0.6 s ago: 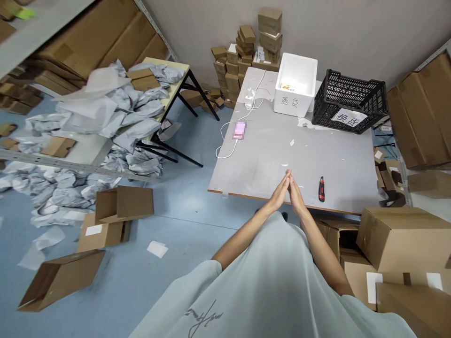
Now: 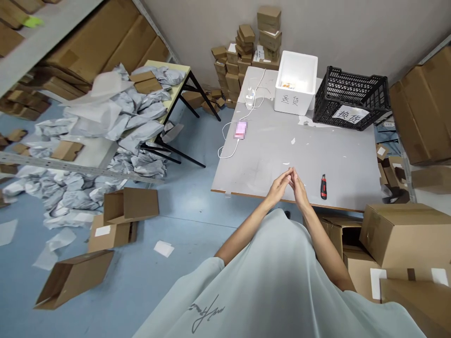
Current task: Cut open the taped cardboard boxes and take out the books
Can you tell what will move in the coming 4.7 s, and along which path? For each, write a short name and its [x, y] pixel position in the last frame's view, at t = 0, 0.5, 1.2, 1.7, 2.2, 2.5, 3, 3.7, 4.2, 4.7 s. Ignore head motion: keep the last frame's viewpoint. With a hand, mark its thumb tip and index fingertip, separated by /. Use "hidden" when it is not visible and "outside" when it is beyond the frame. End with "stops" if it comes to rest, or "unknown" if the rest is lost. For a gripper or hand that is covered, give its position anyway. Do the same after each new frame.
large taped cardboard box: [419, 308] [419, 308] outside outside [338, 153] [296, 157] [281, 155] stops
large taped cardboard box: [406, 237] [406, 237] [406, 237] [406, 237] [406, 237] [406, 237] [406, 237] [422, 232] [344, 157] [320, 159]
left hand: [292, 175]/[295, 170] [330, 199]/[332, 194] outside outside [337, 174]/[329, 161] [292, 166]/[289, 160] [316, 170]/[313, 158] [404, 218]/[389, 216] [341, 183]/[332, 173] [317, 177]/[311, 165]
right hand: [295, 173]/[291, 165] [382, 249]/[373, 232] outside outside [367, 186]/[374, 172] [313, 169]/[316, 161] [346, 195]/[354, 187] [416, 245]/[425, 245] [367, 188]/[361, 178] [339, 180]/[333, 176]

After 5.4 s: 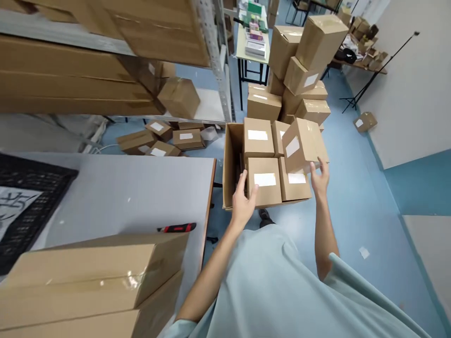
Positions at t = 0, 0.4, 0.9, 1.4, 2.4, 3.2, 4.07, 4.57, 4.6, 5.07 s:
medium taped cardboard box: [304, 145] [299, 147] [260, 141] [131, 205] [149, 203] stops
small oblong taped cardboard box: [321, 41] [321, 41] [321, 41] [321, 41] [321, 41] [321, 41] [321, 41] [328, 23] [332, 22] [330, 135]
left hand: [257, 184]/[247, 170] [305, 160]/[296, 155] [261, 169]/[249, 161] [144, 228]/[137, 232] [281, 173]/[272, 167] [343, 172]/[328, 171] [326, 46]/[310, 47] [329, 29]/[317, 34] [331, 32]/[318, 36] [355, 167]/[328, 167]
right hand: [311, 163]/[315, 156] [324, 150]/[318, 153] [276, 140]/[274, 138] [123, 195]/[134, 189] [316, 156]/[308, 154] [359, 130]/[348, 126] [343, 36]/[332, 38] [353, 14]/[339, 13] unknown

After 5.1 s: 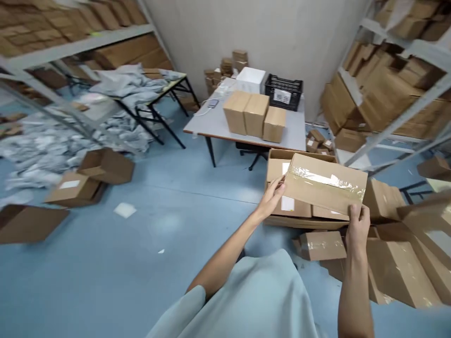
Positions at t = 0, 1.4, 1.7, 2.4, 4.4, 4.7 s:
large taped cardboard box: [236, 112] [236, 112] [236, 112] [231, 111] [234, 89] [234, 89]
large taped cardboard box: [256, 115] [256, 115] [256, 115] [252, 112] [251, 91] [251, 91]
medium taped cardboard box: [274, 123] [274, 123] [274, 123] [270, 117] [267, 97] [267, 97]
small oblong taped cardboard box: [325, 185] [198, 99] [208, 104] [213, 106] [236, 121] [236, 118]
left hand: [286, 184]/[288, 176] [193, 87]/[193, 87] [206, 93]/[209, 95] [215, 104]/[211, 108] [229, 120]/[228, 125] [222, 108]/[223, 113]

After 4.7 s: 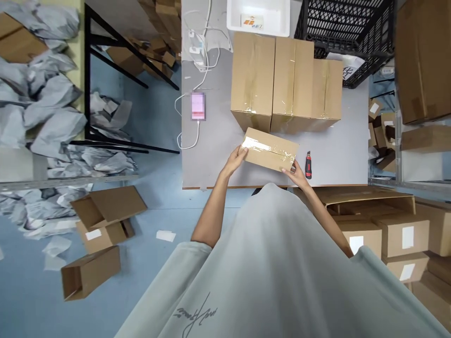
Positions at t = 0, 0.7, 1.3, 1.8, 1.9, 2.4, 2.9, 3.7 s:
small oblong taped cardboard box: [269, 150] [270, 159] [268, 153] [263, 160] stops
left hand: [247, 149]/[244, 145] [249, 157]/[247, 154] [255, 171]/[248, 165] [241, 161]/[240, 158] [238, 161]/[238, 159] [246, 179]/[244, 167] unknown
right hand: [283, 169]/[289, 155] [293, 150]/[290, 155] [288, 172]/[291, 160] [288, 160]/[287, 160] [290, 161]/[289, 159] [280, 177]/[284, 167] [287, 165]/[286, 169] [284, 176]/[284, 173]

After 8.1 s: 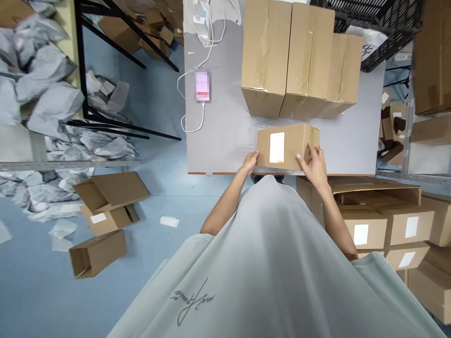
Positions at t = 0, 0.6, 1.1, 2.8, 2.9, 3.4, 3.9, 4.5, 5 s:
large taped cardboard box: [266, 56] [266, 56] [266, 56] [266, 56] [266, 56] [266, 56] [267, 52] [308, 67] [310, 66]
large taped cardboard box: [309, 59] [309, 59] [309, 59] [309, 59] [309, 59] [309, 59] [312, 58] [358, 64] [355, 64]
medium taped cardboard box: [343, 73] [343, 73] [343, 73] [343, 73] [343, 73] [343, 73] [350, 65] [391, 71] [386, 75]
small oblong taped cardboard box: [286, 146] [255, 148] [269, 144] [279, 147] [275, 150] [269, 151] stops
right hand: [297, 156]/[306, 143] [274, 153]/[278, 143] [280, 152]/[288, 144] unknown

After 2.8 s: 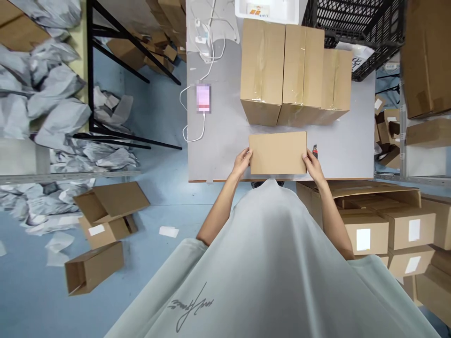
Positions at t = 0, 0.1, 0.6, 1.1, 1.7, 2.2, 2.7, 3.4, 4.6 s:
large taped cardboard box: [262, 69] [262, 69] [262, 69] [263, 67] [302, 78] stops
large taped cardboard box: [302, 73] [302, 73] [302, 73] [306, 71] [349, 75] stops
medium taped cardboard box: [335, 84] [335, 84] [335, 84] [342, 76] [381, 80] [376, 84] stops
small oblong taped cardboard box: [278, 153] [274, 156] [268, 158] [268, 158] [268, 158] [266, 157] [268, 150] [271, 155] [273, 155]
red and black utility knife: [315, 152] [315, 152] [315, 152] [315, 152] [315, 152] [315, 152] [315, 152] hidden [269, 160]
left hand: [254, 148]/[254, 148] [251, 152]/[250, 150] [232, 127]/[234, 128] [254, 77]/[250, 82] [298, 89]/[288, 91] [244, 123]/[246, 136] [240, 145]/[244, 144] [252, 157]/[243, 145] [242, 163]/[247, 149]

